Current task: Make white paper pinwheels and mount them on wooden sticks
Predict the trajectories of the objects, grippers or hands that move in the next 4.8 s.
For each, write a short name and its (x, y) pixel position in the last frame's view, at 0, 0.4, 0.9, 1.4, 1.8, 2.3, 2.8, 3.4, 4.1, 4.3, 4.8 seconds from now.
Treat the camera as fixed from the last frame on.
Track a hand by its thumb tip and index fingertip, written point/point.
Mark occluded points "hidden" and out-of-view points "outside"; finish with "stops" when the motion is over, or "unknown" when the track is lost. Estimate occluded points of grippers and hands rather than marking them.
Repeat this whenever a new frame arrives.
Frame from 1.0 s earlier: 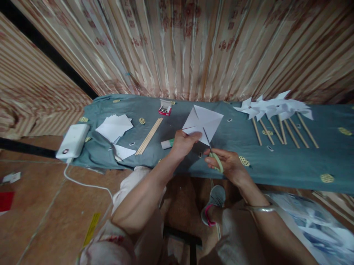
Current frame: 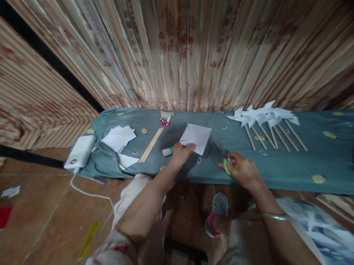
white paper square with diagonal cuts: (196, 138) (203, 152) (198, 154) stops
green-handled scissors: (225, 158) (228, 151) (223, 150) (220, 147) (222, 146) (220, 149) (226, 151) stops
green and white glue stick: (171, 151) (171, 151) (182, 152) (179, 151) (177, 144) (182, 138) (204, 142) (211, 137) (198, 136) (193, 136) (188, 134)
white glue stick cap: (165, 152) (165, 152) (166, 151) (166, 150) (167, 149) (175, 150) (191, 161) (177, 146) (173, 146) (172, 145) (169, 145)
left hand: (196, 146)/(192, 150) (202, 157)/(198, 155) (184, 154)/(184, 153) (171, 153)/(174, 144) (172, 149)/(172, 145) (184, 150)/(184, 146) (198, 156)/(199, 164) (178, 149)/(185, 141) (181, 150)/(184, 140) (180, 149)/(182, 139) (194, 147)/(191, 137)
right hand: (221, 161)/(226, 157) (228, 160)/(235, 155) (224, 155)/(230, 151) (222, 154)/(226, 152) (223, 154)/(228, 150) (224, 153)/(225, 152) (198, 156)/(193, 152) (221, 138)/(217, 144) (209, 139)/(207, 143) (207, 140)/(205, 143) (199, 143)/(201, 139)

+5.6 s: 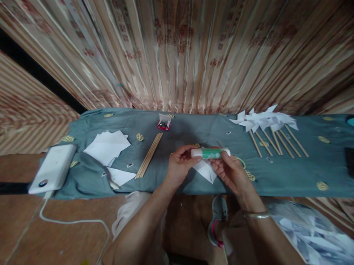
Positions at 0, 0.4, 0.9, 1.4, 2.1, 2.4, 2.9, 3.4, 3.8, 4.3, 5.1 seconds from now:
green and white glue stick: (211, 153) (209, 155) (209, 157) (208, 157) (209, 163) (209, 161) (214, 161) (221, 160) (241, 157) (225, 156) (220, 155)
left hand: (204, 158)/(197, 150) (203, 160)/(196, 151) (204, 162)/(196, 153) (206, 165)/(199, 155) (210, 171)/(208, 163) (208, 169)/(207, 162) (210, 171)/(207, 160) (209, 170)/(206, 156) (211, 187)/(216, 172) (216, 193)/(215, 173) (215, 190)/(214, 172)
right hand: (223, 152)/(215, 150) (227, 152)/(215, 155) (225, 153)/(213, 160) (221, 153)/(216, 154) (212, 159)/(206, 159) (213, 156)/(208, 155) (217, 161)/(215, 151) (223, 159)/(218, 157) (233, 156)/(230, 160) (215, 161)/(217, 162) (210, 162)/(215, 163)

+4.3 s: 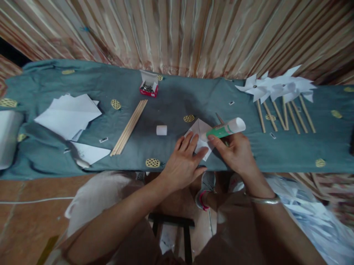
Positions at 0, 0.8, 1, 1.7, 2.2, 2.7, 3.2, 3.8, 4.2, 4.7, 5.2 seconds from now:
green and white glue stick: (222, 130) (217, 129) (216, 127) (214, 128) (215, 130) (218, 129) (215, 128) (215, 129) (222, 126) (244, 115) (221, 119)
left hand: (206, 171)/(207, 150) (205, 168)/(207, 149) (205, 169)/(207, 149) (206, 170)/(206, 150) (206, 169)/(206, 150) (206, 169)/(207, 149) (206, 169)/(207, 150) (206, 169)/(207, 150) (205, 169)/(207, 149) (184, 144)/(185, 123) (165, 134)/(167, 123)
right hand: (209, 136)/(211, 137) (202, 138)/(208, 139) (202, 137)/(208, 139) (200, 138)/(206, 139) (201, 140)/(206, 140) (203, 139)/(208, 140) (201, 137)/(206, 138) (202, 140)/(208, 140) (207, 134)/(212, 135) (231, 115)/(229, 120) (217, 118)/(213, 121)

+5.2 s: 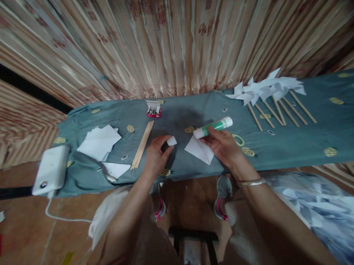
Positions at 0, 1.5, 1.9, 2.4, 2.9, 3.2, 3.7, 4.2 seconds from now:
green and white glue stick: (213, 127) (193, 135) (186, 139) (166, 137) stops
white glue stick cap: (171, 141) (177, 143) (171, 149) (155, 145) stops
left hand: (172, 146)/(172, 137) (179, 149)/(177, 140) (180, 149)/(177, 141) (164, 146)/(161, 137) (199, 157)/(202, 153) (199, 157)/(202, 154) (201, 164)/(205, 161) (202, 164)/(208, 159)
right hand: (208, 127)/(207, 130) (186, 137)/(187, 138) (178, 143)/(180, 144) (211, 141)/(208, 139) (216, 152)/(207, 147) (218, 155)/(208, 147) (213, 160)/(210, 162) (209, 156)/(208, 158)

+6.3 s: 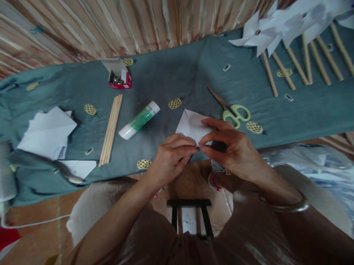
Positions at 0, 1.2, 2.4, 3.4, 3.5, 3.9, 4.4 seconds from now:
left hand: (194, 152)/(202, 154) (193, 150)/(199, 148) (193, 147)/(201, 149) (194, 149)/(197, 145) (192, 148)/(195, 145) (181, 142)/(187, 140) (192, 155)/(193, 147)
right hand: (203, 147)/(199, 147) (202, 140)/(201, 143) (204, 139)/(197, 136) (208, 131)/(200, 122) (208, 128)/(202, 116) (210, 128)/(206, 116) (212, 135)/(212, 129)

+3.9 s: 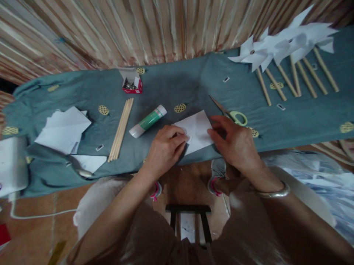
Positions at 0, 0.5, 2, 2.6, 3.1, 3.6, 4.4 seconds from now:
white paper square with diagonal cuts: (195, 132) (197, 136) (189, 132) (190, 134) (191, 131) (188, 131) (184, 139)
left hand: (185, 142)/(190, 140) (195, 154)/(196, 147) (196, 154)/(195, 154) (182, 139)/(185, 136) (183, 147)/(187, 136) (193, 149)/(194, 148) (175, 153)/(179, 152)
right hand: (211, 130)/(208, 119) (213, 136)/(213, 131) (191, 136)/(190, 139) (196, 134)/(194, 137) (206, 145)/(199, 137) (197, 146)/(194, 146) (194, 161)/(191, 148)

